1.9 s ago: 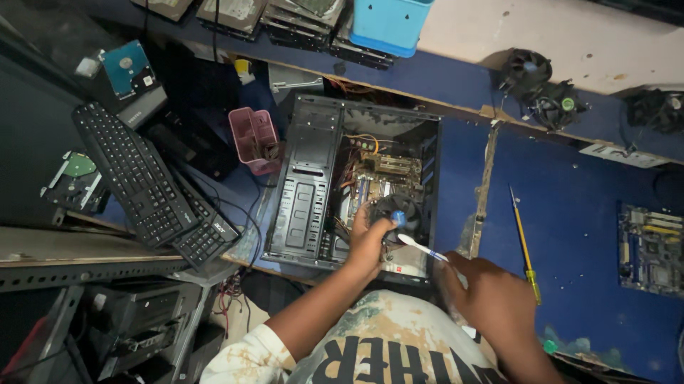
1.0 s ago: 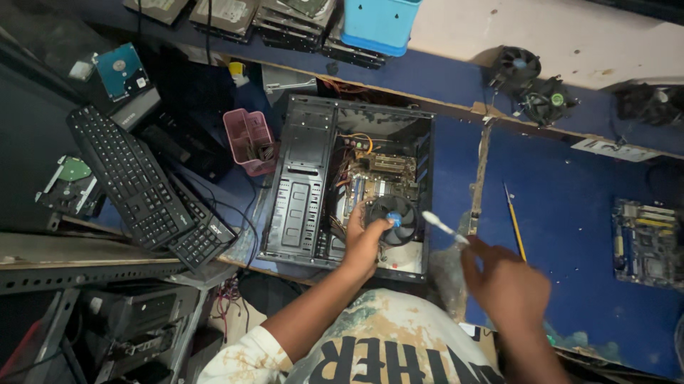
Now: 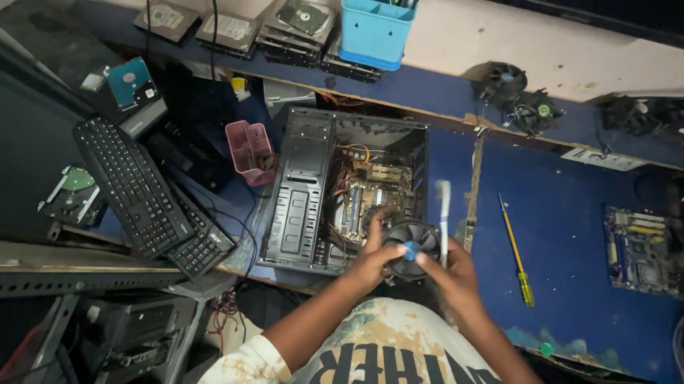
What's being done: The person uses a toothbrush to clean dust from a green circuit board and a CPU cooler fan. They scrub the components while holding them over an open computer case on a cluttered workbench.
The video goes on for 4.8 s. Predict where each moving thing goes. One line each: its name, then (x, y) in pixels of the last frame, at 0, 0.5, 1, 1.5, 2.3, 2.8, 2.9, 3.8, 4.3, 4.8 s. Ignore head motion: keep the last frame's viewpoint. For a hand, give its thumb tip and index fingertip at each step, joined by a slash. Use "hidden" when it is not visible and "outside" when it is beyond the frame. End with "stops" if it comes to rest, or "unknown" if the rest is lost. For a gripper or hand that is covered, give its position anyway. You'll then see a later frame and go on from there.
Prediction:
CPU cooler fan with heatsink: (410, 251) (397, 241) (394, 249) (394, 254) (387, 248) (379, 236) (380, 236) (396, 247) (386, 241) (385, 228)
white and blue toothbrush: (444, 221) (431, 234) (423, 262) (443, 248) (432, 254) (437, 252) (441, 250) (420, 246) (432, 239) (405, 254)
left hand: (396, 243)/(391, 211) (392, 238)/(390, 217) (342, 224)/(405, 211) (350, 230)/(407, 218) (344, 228)/(400, 212) (339, 220)/(390, 206) (342, 219)/(389, 210) (364, 224)/(392, 225) (361, 220)/(388, 221) (368, 216)/(378, 201)
right hand: (427, 256)/(427, 241) (418, 264)/(426, 243) (440, 261)/(446, 263) (450, 252)/(461, 253) (444, 255)/(451, 257) (445, 253)/(453, 256) (447, 254)/(452, 255) (437, 247)/(441, 248) (438, 242)/(443, 245) (420, 253)/(429, 255)

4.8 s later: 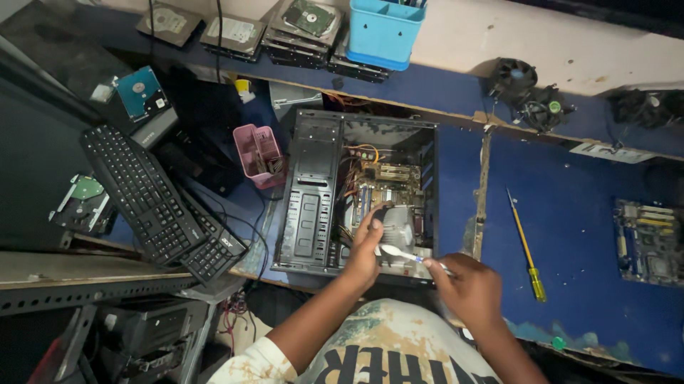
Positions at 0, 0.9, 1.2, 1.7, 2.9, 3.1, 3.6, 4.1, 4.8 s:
CPU cooler fan with heatsink: (395, 233) (375, 212) (376, 208) (375, 209) (374, 215) (374, 214) (373, 218) (371, 222) (370, 257)
white and blue toothbrush: (417, 259) (418, 242) (433, 235) (449, 226) (417, 258) (417, 255) (421, 254) (441, 259) (439, 279)
left hand: (378, 221)/(388, 206) (372, 210)/(359, 195) (364, 203)/(358, 193) (355, 202)/(357, 189) (335, 193)/(380, 180) (335, 193)/(381, 181) (337, 195)/(380, 183) (333, 198)/(384, 185) (334, 236)/(406, 218)
right hand: (432, 259)/(441, 260) (426, 247)/(434, 249) (439, 241)/(448, 246) (451, 239)/(463, 246) (429, 260)/(430, 267) (427, 261)/(431, 264) (428, 263)/(434, 265) (449, 265)/(451, 267) (447, 276)/(472, 276)

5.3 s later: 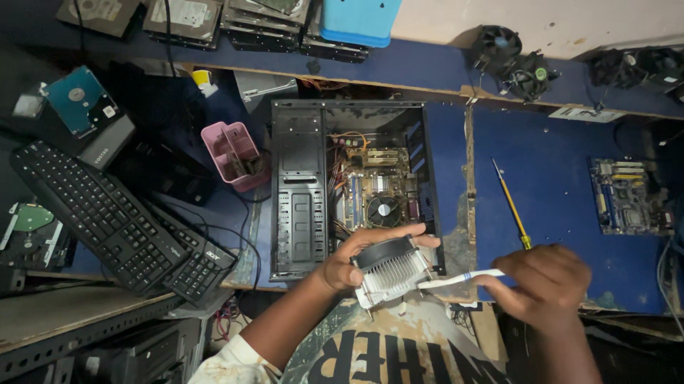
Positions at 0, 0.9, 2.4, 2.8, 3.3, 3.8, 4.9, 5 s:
CPU cooler fan with heatsink: (390, 270) (397, 256) (407, 254) (397, 237) (401, 238) (374, 223) (385, 208) (384, 209)
white and blue toothbrush: (464, 277) (487, 258) (455, 250) (453, 272) (446, 267) (468, 247) (441, 237) (445, 235)
left hand: (355, 277)/(421, 233) (366, 264)/(416, 215) (417, 294)/(412, 215) (411, 288)/(396, 205) (412, 287)/(400, 206) (337, 204)/(373, 195) (340, 208)/(388, 201) (340, 207)/(389, 200)
right hand: (470, 275)/(494, 268) (500, 252)/(504, 254) (468, 262)/(481, 261) (469, 267)/(471, 265) (457, 267)/(470, 264) (475, 256)/(471, 257) (450, 247)/(454, 244) (454, 244)/(459, 240)

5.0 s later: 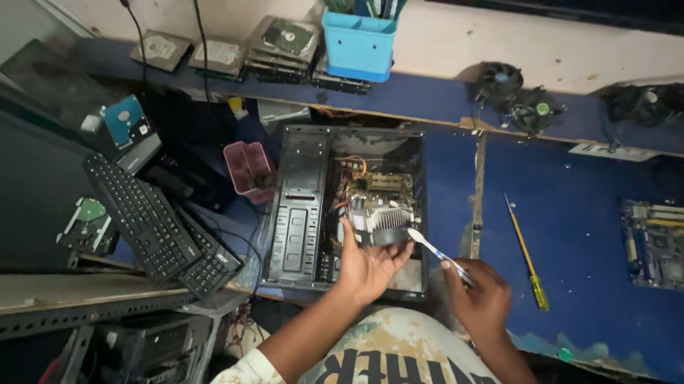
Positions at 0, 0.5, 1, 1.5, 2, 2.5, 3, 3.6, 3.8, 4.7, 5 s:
CPU cooler fan with heatsink: (383, 224) (378, 222) (379, 223) (377, 221) (379, 219) (377, 224) (383, 221) (393, 225) (398, 233) stops
white and blue toothbrush: (438, 253) (439, 253) (433, 255) (431, 251) (418, 262) (428, 254) (432, 256) (440, 250) stops
left hand: (341, 218)/(390, 216) (335, 218)/(382, 211) (335, 218)/(382, 211) (335, 217)/(381, 210) (337, 219)/(385, 213) (350, 224)/(377, 218) (363, 223)/(385, 219) (362, 235)/(402, 235) (365, 240)/(401, 237) (374, 251)/(406, 241) (369, 245)/(402, 237)
right hand: (446, 262)/(453, 259) (447, 266)/(453, 257) (439, 269)/(441, 263) (436, 269)/(441, 259) (427, 274)/(429, 264) (433, 267)/(436, 259) (440, 267)/(440, 261) (447, 263)/(450, 257) (445, 268)/(449, 260) (449, 267)/(455, 257) (448, 268)/(454, 257)

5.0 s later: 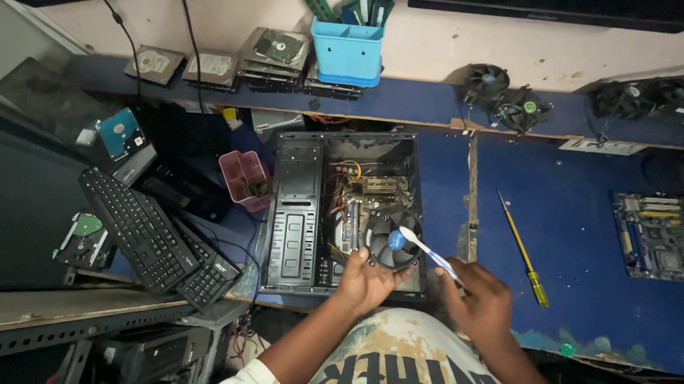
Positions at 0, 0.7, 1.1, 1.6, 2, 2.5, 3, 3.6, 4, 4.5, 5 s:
CPU cooler fan with heatsink: (394, 240) (385, 227) (392, 236) (393, 240) (396, 241) (395, 241) (395, 242) (386, 234) (386, 241) (388, 230) (385, 228)
white and blue toothbrush: (434, 256) (436, 279) (446, 245) (431, 258) (446, 244) (442, 258) (434, 243) (413, 269) (414, 259) (433, 266) (434, 261)
left hand: (365, 249)/(398, 240) (357, 241)/(394, 236) (363, 249)/(392, 239) (365, 251)/(394, 241) (373, 253)/(397, 245) (372, 251)/(399, 244) (371, 253)/(396, 248) (358, 245)/(385, 240) (359, 248)/(387, 246) (360, 239)/(389, 235) (355, 237)/(386, 233)
right hand: (444, 268)/(449, 257) (441, 287)/(443, 275) (446, 265)/(451, 255) (446, 269)/(450, 256) (450, 266)/(457, 254) (451, 266)/(457, 257) (443, 262)/(451, 252) (422, 276)/(425, 263) (430, 269)/(435, 258) (438, 275)/(445, 267) (438, 270)/(446, 262)

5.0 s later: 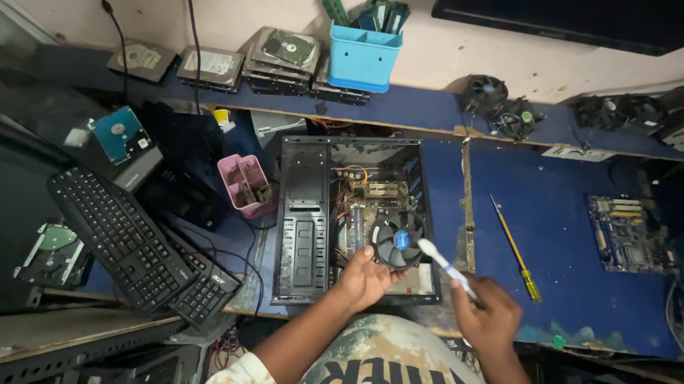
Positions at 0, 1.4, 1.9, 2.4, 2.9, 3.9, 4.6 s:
CPU cooler fan with heatsink: (398, 239) (403, 244) (395, 246) (399, 246) (402, 245) (401, 244) (407, 250)
white and blue toothbrush: (451, 271) (468, 260) (456, 272) (446, 270) (447, 265) (444, 270) (443, 283)
right hand: (456, 280)/(462, 272) (472, 268)/(479, 262) (461, 283)/(466, 274) (451, 281)/(457, 272) (452, 278)/(459, 268) (452, 282)/(458, 272) (435, 288)/(445, 271)

